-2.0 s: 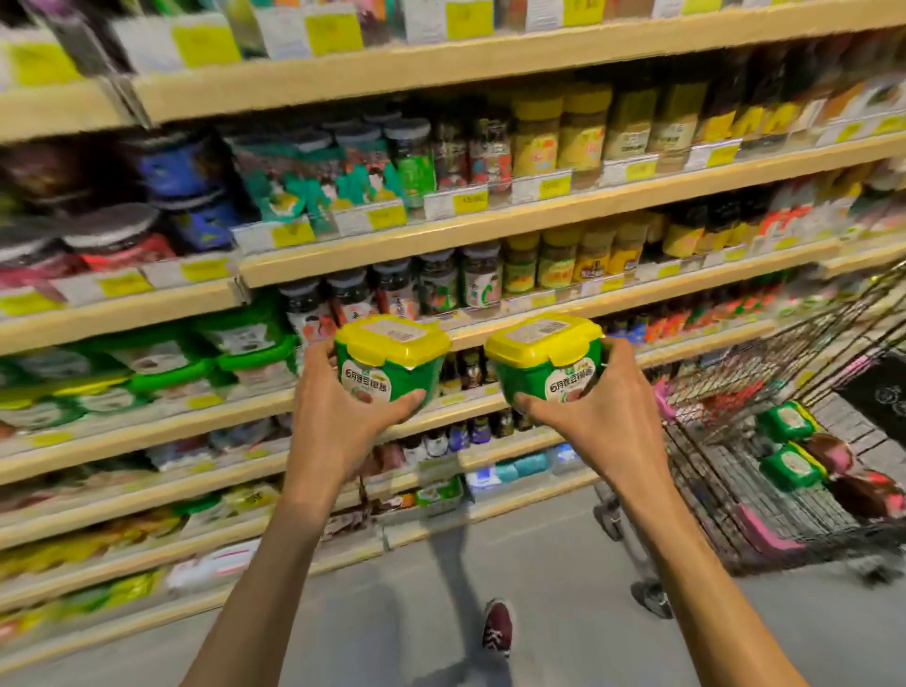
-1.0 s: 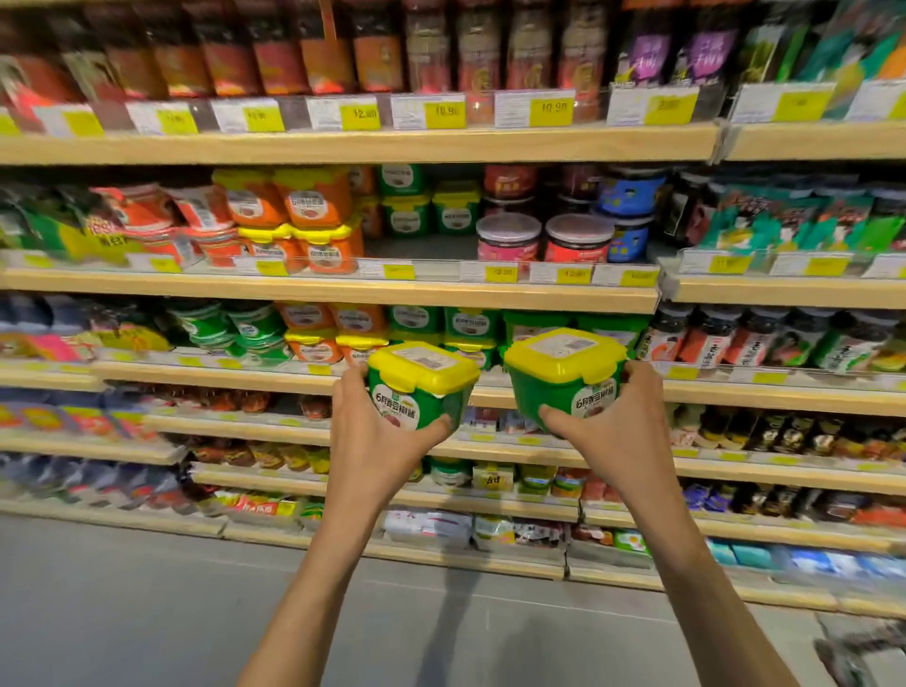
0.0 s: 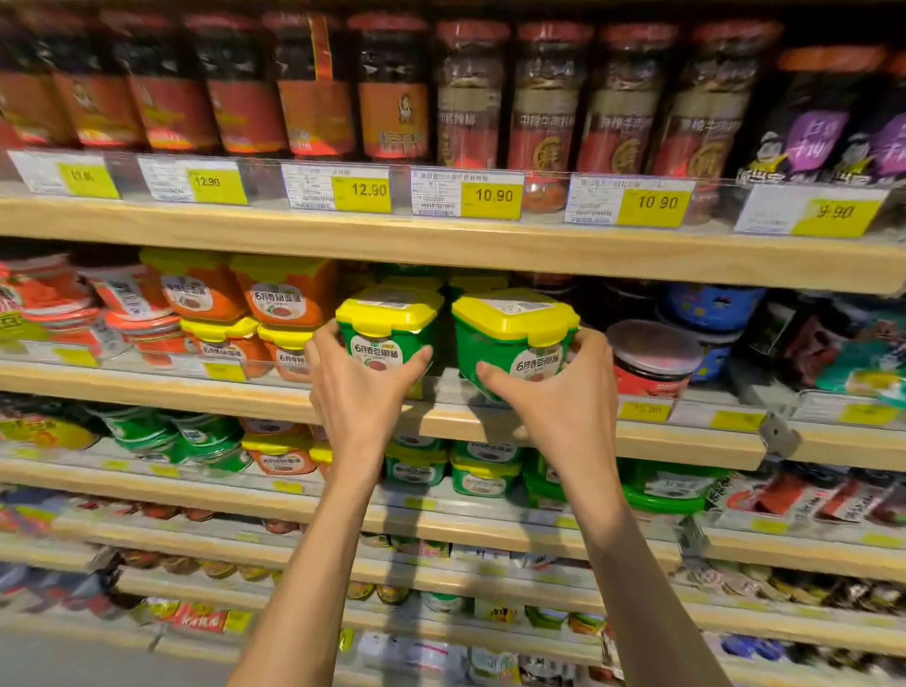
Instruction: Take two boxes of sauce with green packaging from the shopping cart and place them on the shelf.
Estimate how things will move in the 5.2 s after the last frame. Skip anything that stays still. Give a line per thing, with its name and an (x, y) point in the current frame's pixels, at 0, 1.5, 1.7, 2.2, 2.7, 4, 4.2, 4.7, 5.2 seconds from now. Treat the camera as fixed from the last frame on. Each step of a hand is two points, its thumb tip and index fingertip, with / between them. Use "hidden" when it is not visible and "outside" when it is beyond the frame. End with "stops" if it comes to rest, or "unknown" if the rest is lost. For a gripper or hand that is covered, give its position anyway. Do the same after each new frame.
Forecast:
green sauce tub with yellow lid: (514, 341) (474, 330) (471, 335) (472, 340) (470, 344) hidden hidden hidden hidden
left hand: (428, 342)/(344, 323) (400, 354)/(344, 334) (395, 351)/(343, 329) (385, 360)/(344, 335) (359, 422)/(353, 377) outside outside outside outside
right hand: (478, 363)/(557, 330) (434, 339)/(511, 332) (427, 342)/(506, 335) (440, 359)/(520, 335) (475, 440)/(516, 392) outside outside outside outside

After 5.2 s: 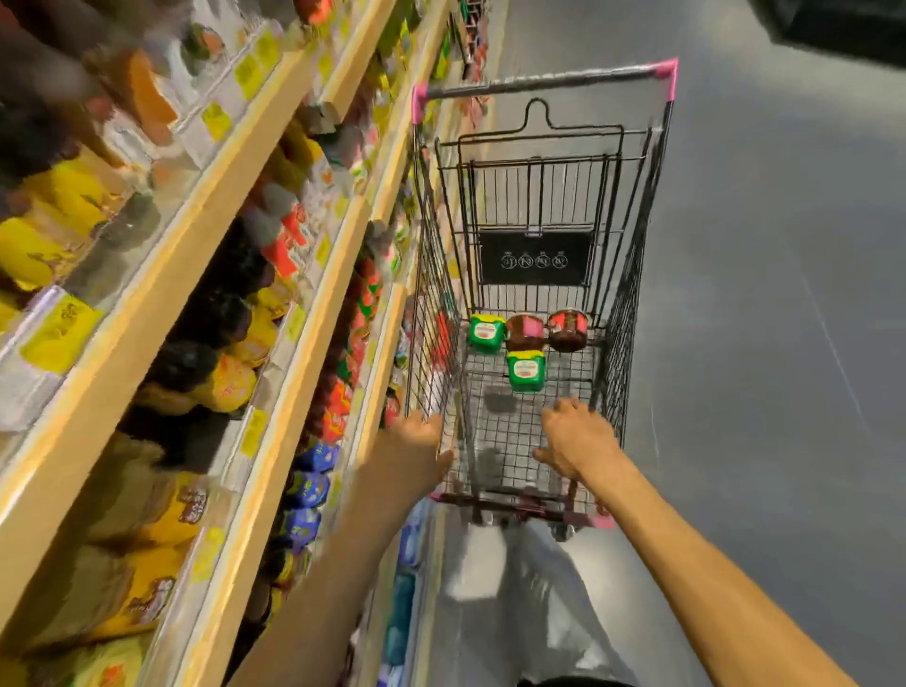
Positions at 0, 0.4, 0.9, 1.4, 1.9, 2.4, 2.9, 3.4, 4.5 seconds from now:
green sauce tub with yellow lid: (486, 333) (486, 333) (486, 333) (488, 329) (480, 339) (468, 332) (395, 327) (182, 539) hidden
green sauce tub with yellow lid: (525, 370) (525, 370) (525, 370) (524, 364) (543, 369) (551, 341) (509, 305) (416, 422) hidden
left hand: (454, 452)/(434, 429) (480, 352)/(467, 344) (483, 336)/(468, 330) (507, 337)/(472, 331) (500, 344)/(465, 341) (489, 343)/(452, 327) (431, 341)/(370, 326) (278, 553)/(131, 553) unknown
right hand: (535, 449)/(548, 416) (541, 379)/(549, 355) (519, 372)/(543, 361) (501, 372)/(536, 365) (521, 377)/(557, 369) (530, 352)/(567, 345) (490, 330)/(527, 295) (395, 479)/(438, 387) unknown

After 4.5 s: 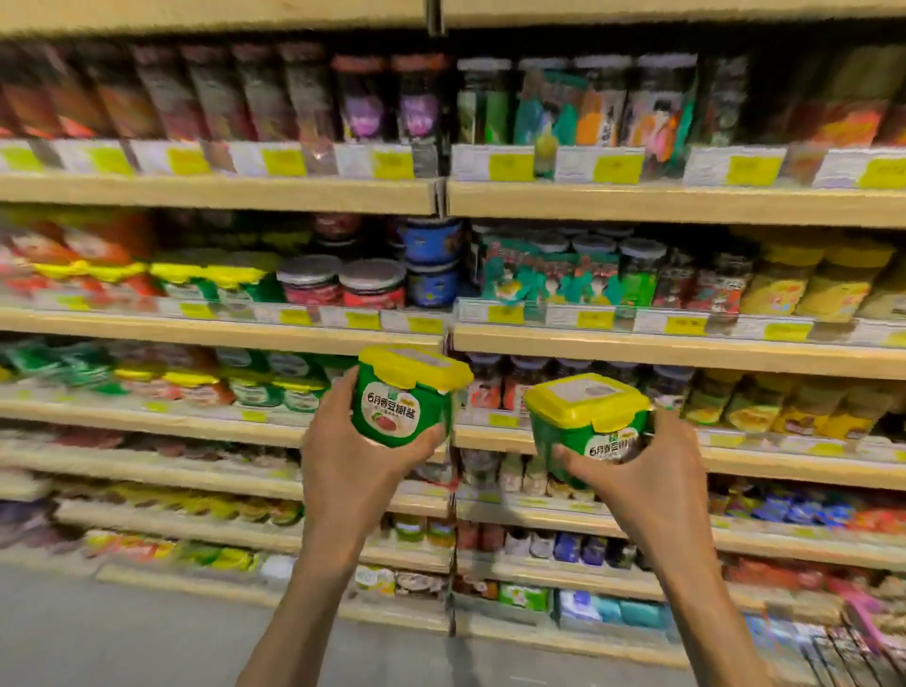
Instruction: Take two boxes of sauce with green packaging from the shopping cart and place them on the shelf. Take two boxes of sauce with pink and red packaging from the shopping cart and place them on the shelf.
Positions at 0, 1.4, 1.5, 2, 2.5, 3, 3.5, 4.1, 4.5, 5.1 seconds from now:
green sauce tub with yellow lid: (408, 397) (125, 237) (132, 235) (151, 235) (150, 238) (149, 238) (149, 238) hidden hidden hidden
green sauce tub with yellow lid: (589, 428) (213, 241) (216, 237) (210, 231) (211, 236) (209, 238) (209, 238) hidden hidden hidden
left hand: (442, 430)/(381, 372) (161, 251)/(106, 228) (167, 246)/(110, 223) (185, 243)/(137, 236) (179, 250)/(138, 239) (146, 272)/(112, 241) (214, 349)/(215, 316) (560, 429)/(568, 385) (801, 533)/(806, 486) outside
right hand: (554, 456)/(607, 433) (187, 246)/(260, 230) (186, 237)/(265, 226) (180, 230)/(256, 229) (177, 236)/(259, 241) (223, 277)/(250, 246) (316, 356)/(342, 317) (678, 519)/(734, 488) outside outside

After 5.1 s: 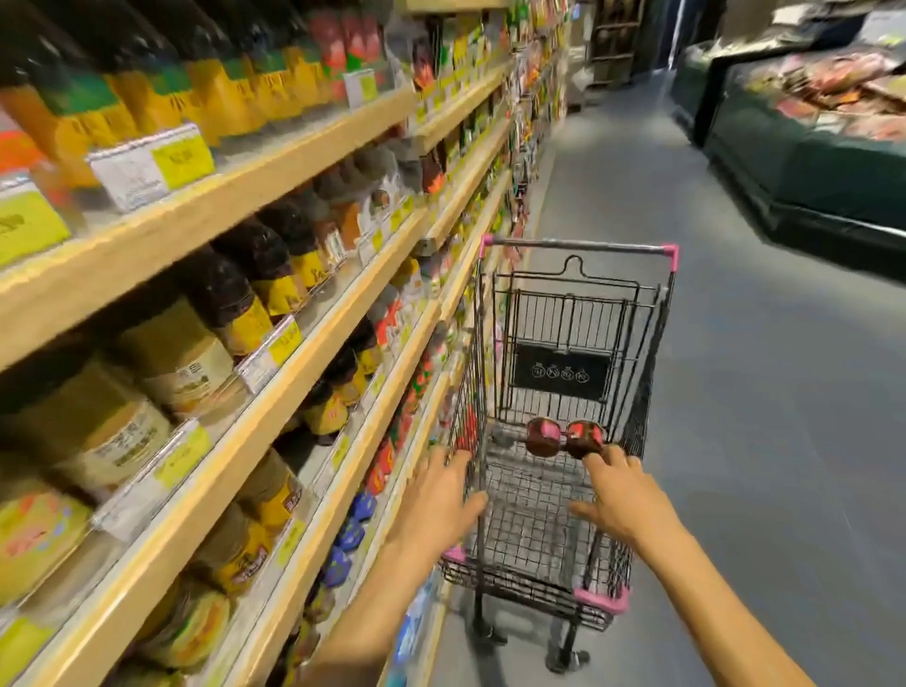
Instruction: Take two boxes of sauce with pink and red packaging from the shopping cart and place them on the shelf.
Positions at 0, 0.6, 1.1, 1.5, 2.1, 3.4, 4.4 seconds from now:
pink-label sauce jar: (544, 436) (544, 436) (544, 436) (546, 435) (527, 445) (332, 535) hidden
red-label sauce jar: (585, 439) (585, 439) (585, 439) (585, 437) (575, 449) (462, 444) hidden
left hand: (485, 489)/(467, 451) (508, 419)/(497, 407) (540, 427)/(531, 425) (549, 434)/(535, 437) (536, 446)/(523, 444) (384, 561)/(298, 527) unknown
right hand: (567, 503)/(586, 464) (568, 441)/(582, 415) (574, 434)/(594, 430) (570, 436)/(604, 443) (563, 454)/(579, 460) (451, 491)/(467, 444) unknown

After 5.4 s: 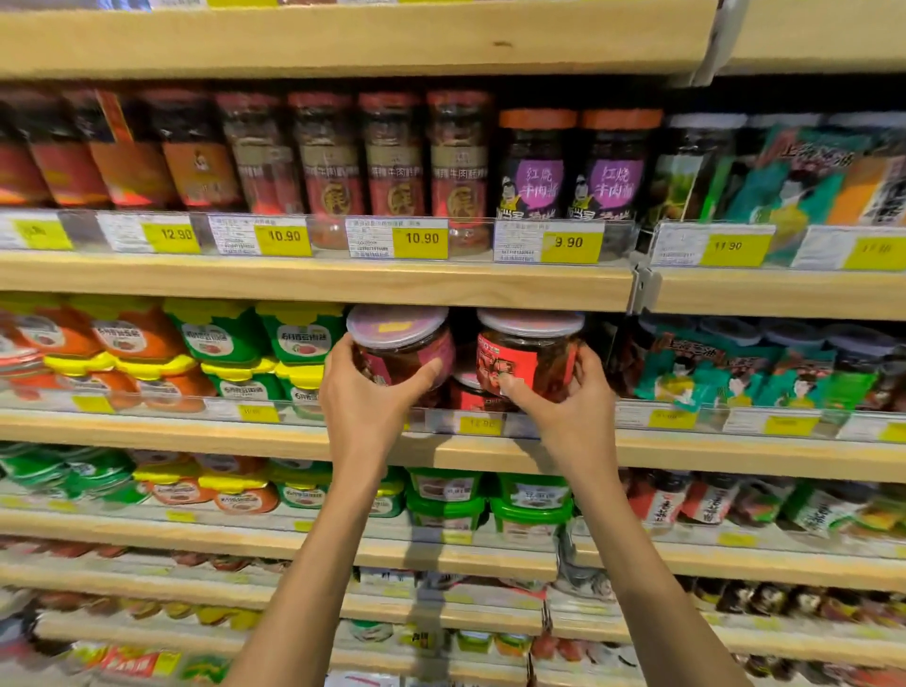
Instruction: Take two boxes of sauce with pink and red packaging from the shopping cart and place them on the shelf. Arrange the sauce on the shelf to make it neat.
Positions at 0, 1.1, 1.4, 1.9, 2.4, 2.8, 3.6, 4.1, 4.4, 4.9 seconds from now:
red-label sauce jar: (527, 353) (495, 347) (497, 345) (497, 345) hidden hidden hidden hidden hidden hidden
left hand: (436, 356)/(355, 328) (431, 358)/(371, 355) (412, 375)/(353, 351) (280, 486)/(258, 431) outside outside outside outside outside outside
right hand: (502, 374)/(550, 340) (467, 374)/(516, 378) (486, 405)/(527, 391) (394, 471)/(424, 418) (110, 526)/(170, 459) outside outside outside outside outside

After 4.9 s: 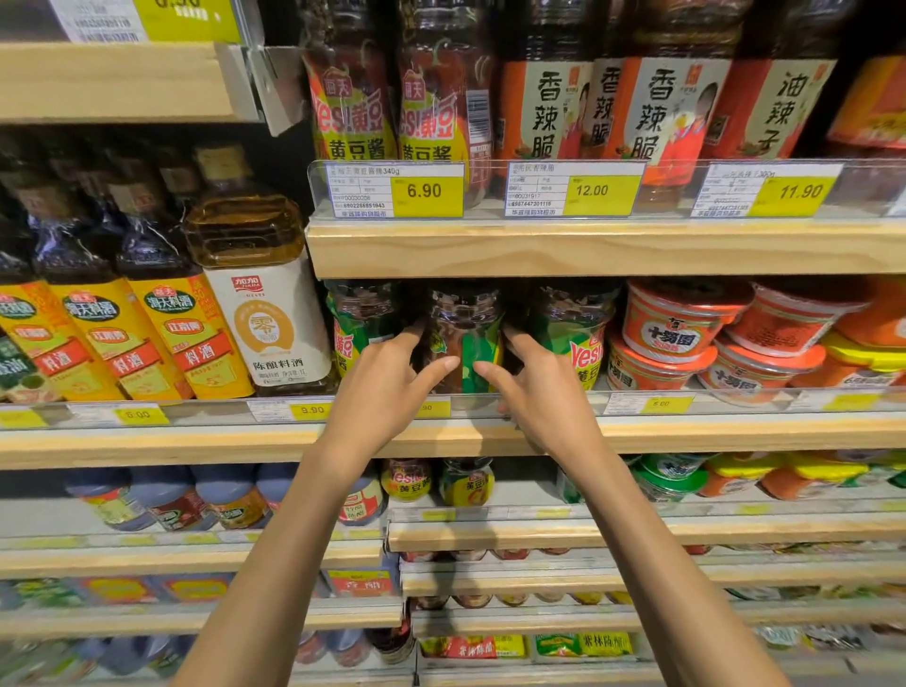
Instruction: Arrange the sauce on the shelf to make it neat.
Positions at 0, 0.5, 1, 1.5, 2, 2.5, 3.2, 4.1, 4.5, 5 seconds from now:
left hand: (454, 350)/(419, 321) (554, 369)/(529, 318) (563, 362)/(522, 345) (559, 362)/(518, 350) (639, 351)/(619, 319) (686, 331)/(633, 328) (641, 356)/(607, 320) (673, 362)/(668, 348) (790, 341)/(750, 314) (792, 330)/(732, 328)
right hand: (477, 358)/(502, 320) (600, 357)/(610, 344) (577, 367)/(599, 360) (572, 367)/(588, 351) (739, 347)/(735, 340) (691, 341)/(707, 323) (720, 354)/(737, 325) (787, 367)/(775, 349) (831, 339)/(840, 313) (816, 336)/(824, 336)

